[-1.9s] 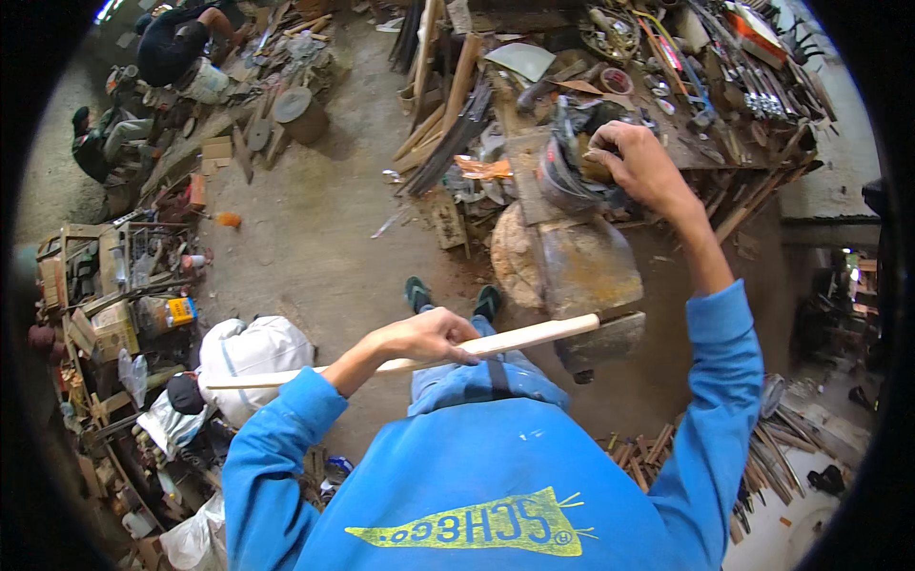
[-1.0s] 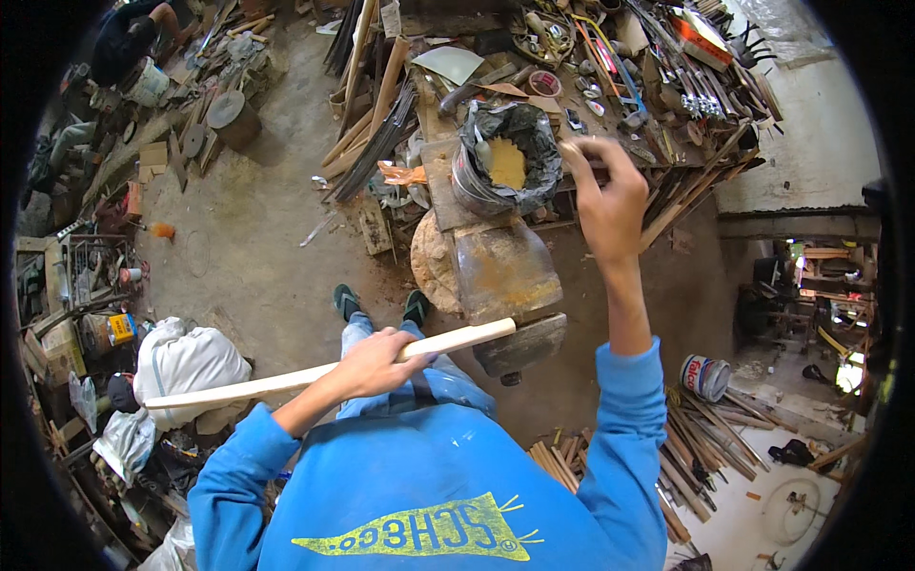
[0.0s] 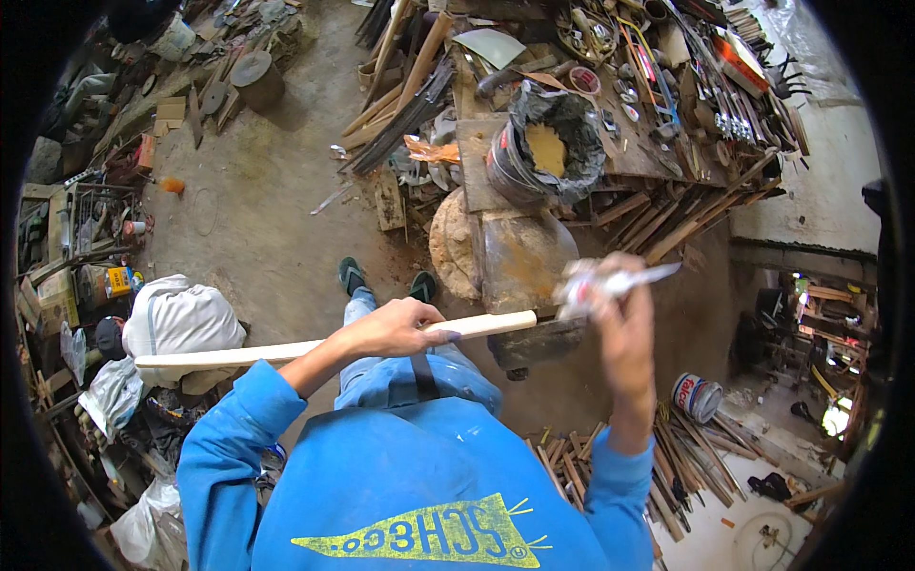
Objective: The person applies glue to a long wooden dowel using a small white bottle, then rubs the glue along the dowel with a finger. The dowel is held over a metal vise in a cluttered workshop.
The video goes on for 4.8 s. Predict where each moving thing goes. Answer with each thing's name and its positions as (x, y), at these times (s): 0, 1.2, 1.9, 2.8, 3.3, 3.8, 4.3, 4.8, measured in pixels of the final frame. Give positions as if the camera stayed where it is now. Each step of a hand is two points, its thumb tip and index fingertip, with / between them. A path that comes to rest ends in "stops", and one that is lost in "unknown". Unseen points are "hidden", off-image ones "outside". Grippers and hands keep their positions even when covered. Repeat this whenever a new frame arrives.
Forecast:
long pale wooden dowel: (340, 345) (353, 343) (349, 343) (349, 343) (349, 343) (349, 343) (363, 330) (347, 348)
small white glue bottle: (598, 288) (518, 388) (517, 385) (279, 316) (216, 297) (232, 306) (347, 308) (319, 328)
left hand: (457, 338)/(440, 332) (449, 336)/(435, 328) (463, 371)/(459, 336) (300, 305)/(299, 311) (234, 285)/(240, 291) (256, 295)/(263, 301) (358, 325)/(352, 332) (335, 350)/(324, 348)
right hand: (587, 290)/(592, 261) (507, 390)/(521, 376) (517, 387)/(519, 368) (578, 194)/(581, 187) (527, 329)/(523, 317) (453, 351)/(450, 329) (445, 378)/(431, 343) (464, 374)/(481, 333)

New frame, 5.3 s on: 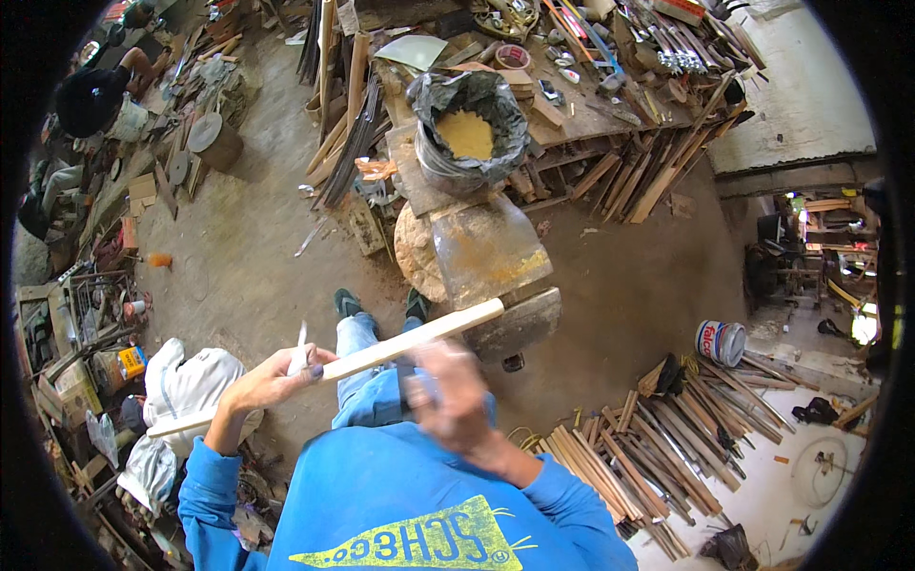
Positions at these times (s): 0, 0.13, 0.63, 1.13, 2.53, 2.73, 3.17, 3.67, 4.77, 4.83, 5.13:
small white glue bottle: (299, 360) (300, 361) (451, 341) (472, 385) (461, 399) (472, 392) (491, 384) (487, 384) (466, 398) (463, 400) (453, 401)
left hand: (321, 376)/(333, 368) (319, 378)/(332, 367) (349, 388)/(335, 362) stops
right hand: (416, 375)/(429, 332) (327, 386)/(329, 344) (444, 338)/(437, 315) (458, 394)/(472, 369) (451, 400)/(469, 386) (463, 393)/(479, 381) (480, 384)/(497, 373) (474, 386)/(492, 373) (454, 399)/(472, 386) (447, 403)/(465, 389) (436, 409)/(452, 394)

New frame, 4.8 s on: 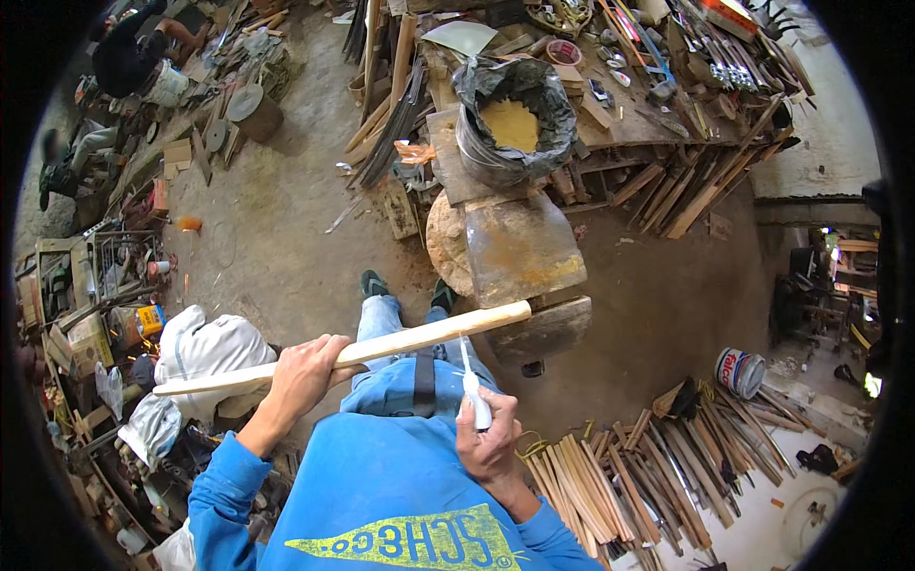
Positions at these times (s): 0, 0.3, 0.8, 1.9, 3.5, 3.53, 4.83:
small white glue bottle: (476, 401) (466, 401) (469, 401) (524, 123) stops
left hand: (358, 370)/(345, 347) (360, 369)/(346, 348) (346, 371)/(340, 352) (344, 374)/(345, 345) (389, 370)/(372, 344) stops
right hand: (459, 403)/(480, 391) (447, 407)/(466, 394) (458, 405)/(481, 391) (640, 315)/(643, 310) (522, 328)/(513, 317) (515, 331)/(503, 321) (431, 386)/(446, 336)

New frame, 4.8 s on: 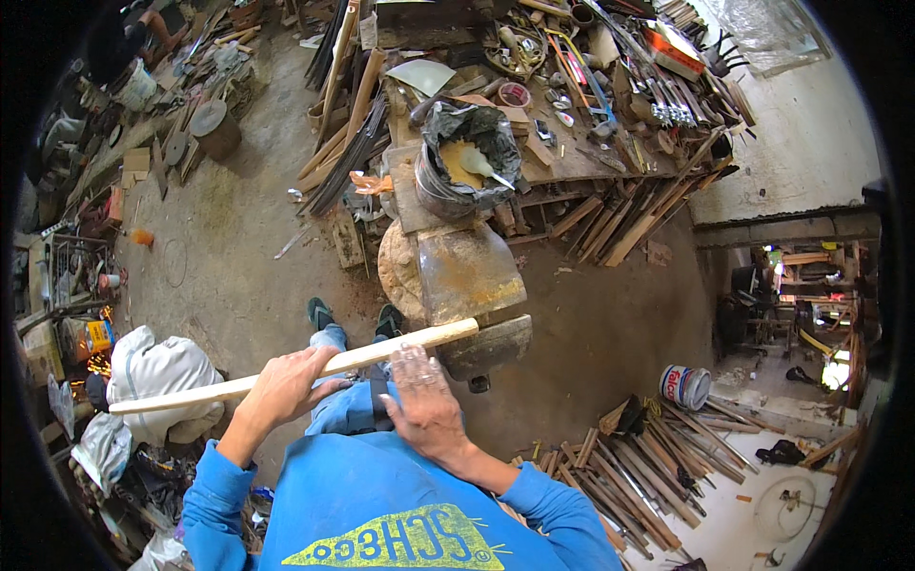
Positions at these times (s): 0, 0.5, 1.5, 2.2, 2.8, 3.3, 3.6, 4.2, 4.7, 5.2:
long pale wooden dowel: (303, 373) (308, 369) (303, 360) (315, 349) (319, 352) (314, 343) (364, 368) (663, 553) (687, 544) (702, 540)
dark metal vise handle: hidden hidden hidden (473, 377) (534, 353) hidden hidden hidden hidden hidden
left hand: (346, 385)/(332, 357) (341, 385)/(332, 357) (296, 372)/(283, 370) (263, 374)/(250, 374) (262, 377)/(248, 376) (247, 379)/(238, 375) (263, 398)/(269, 388) outside outside outside
right hand: (389, 399)/(401, 352) (431, 362)/(463, 327) (371, 371)/(385, 331) (491, 374)/(486, 369) (556, 355)/(532, 351) (337, 392)/(331, 371) (393, 440)/(389, 414) (706, 512)/(697, 505) (728, 499)/(722, 493) (728, 501)/(730, 494)

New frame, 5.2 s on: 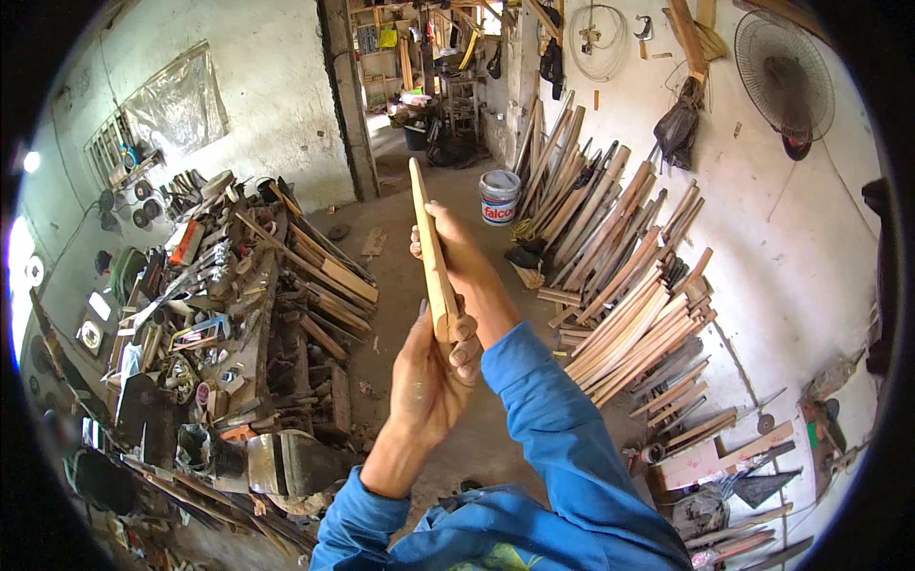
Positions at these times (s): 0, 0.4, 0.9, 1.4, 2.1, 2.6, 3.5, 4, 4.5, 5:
long pale wooden dowel: (430, 250) (434, 251) (459, 248) (467, 226) (303, 258) (277, 348) (325, 470) (329, 464) stops
dark metal vise handle: hidden hidden hidden hidden hidden hidden hidden hidden (375, 521) (385, 448)
left hand: (432, 306)/(462, 299) (455, 331)/(480, 318) (497, 337)/(525, 313) (492, 292)/(518, 281) (231, 246)/(227, 250) (205, 418)/(208, 421) outside (397, 524)/(403, 525) outside (358, 384)/(361, 390)
right hand: (426, 209)/(421, 208) (438, 202)/(424, 218) (463, 197)/(448, 208) (472, 175)/(460, 188) (380, 255)/(374, 242) (315, 255)/(301, 251) (296, 384)/(281, 401) stops

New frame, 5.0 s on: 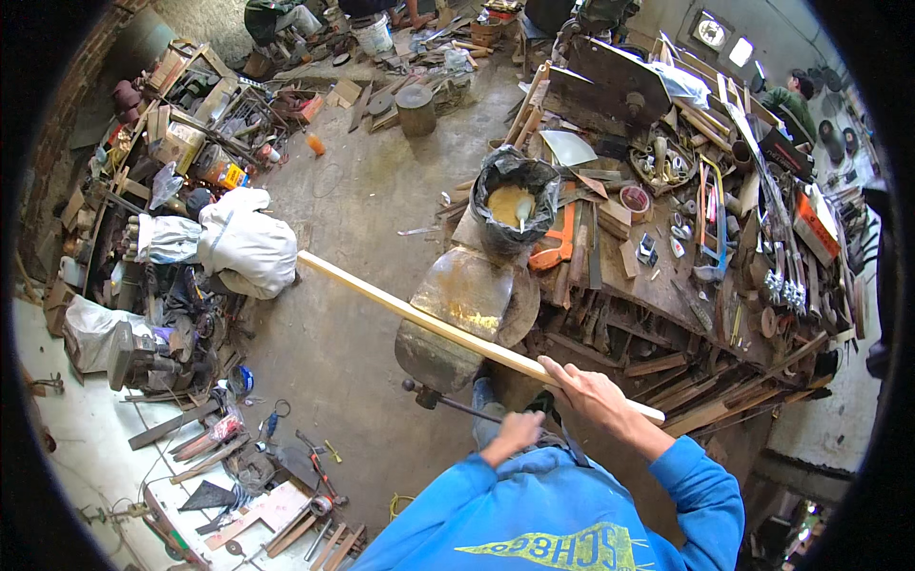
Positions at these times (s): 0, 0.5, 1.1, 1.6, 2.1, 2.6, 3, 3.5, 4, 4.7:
small white glue bottle: (525, 207) (525, 207) (525, 207) (529, 200) (534, 194) (469, 235) (321, 326) (296, 287) (277, 260) (281, 252)
dark metal vise handle: (460, 407) (428, 404) hidden hidden hidden hidden hidden hidden hidden hidden
left hand: (545, 426)/(538, 422) (443, 402)/(432, 395) (419, 399)/(411, 389) (356, 354)/(354, 348) (335, 301)/(338, 291) (481, 249)/(478, 225) (326, 299)/(334, 312) (308, 263)/(299, 271) (284, 239)/(285, 236) (299, 237)/(299, 235)
right hand: (553, 394)/(547, 358) (556, 393)/(549, 362) (553, 375)/(550, 356) (535, 225)/(518, 219) (529, 203)/(519, 194) (472, 196)/(472, 198) (524, 218)/(526, 211) (520, 266)/(525, 264) (434, 336)/(433, 330) (490, 366)/(494, 362)

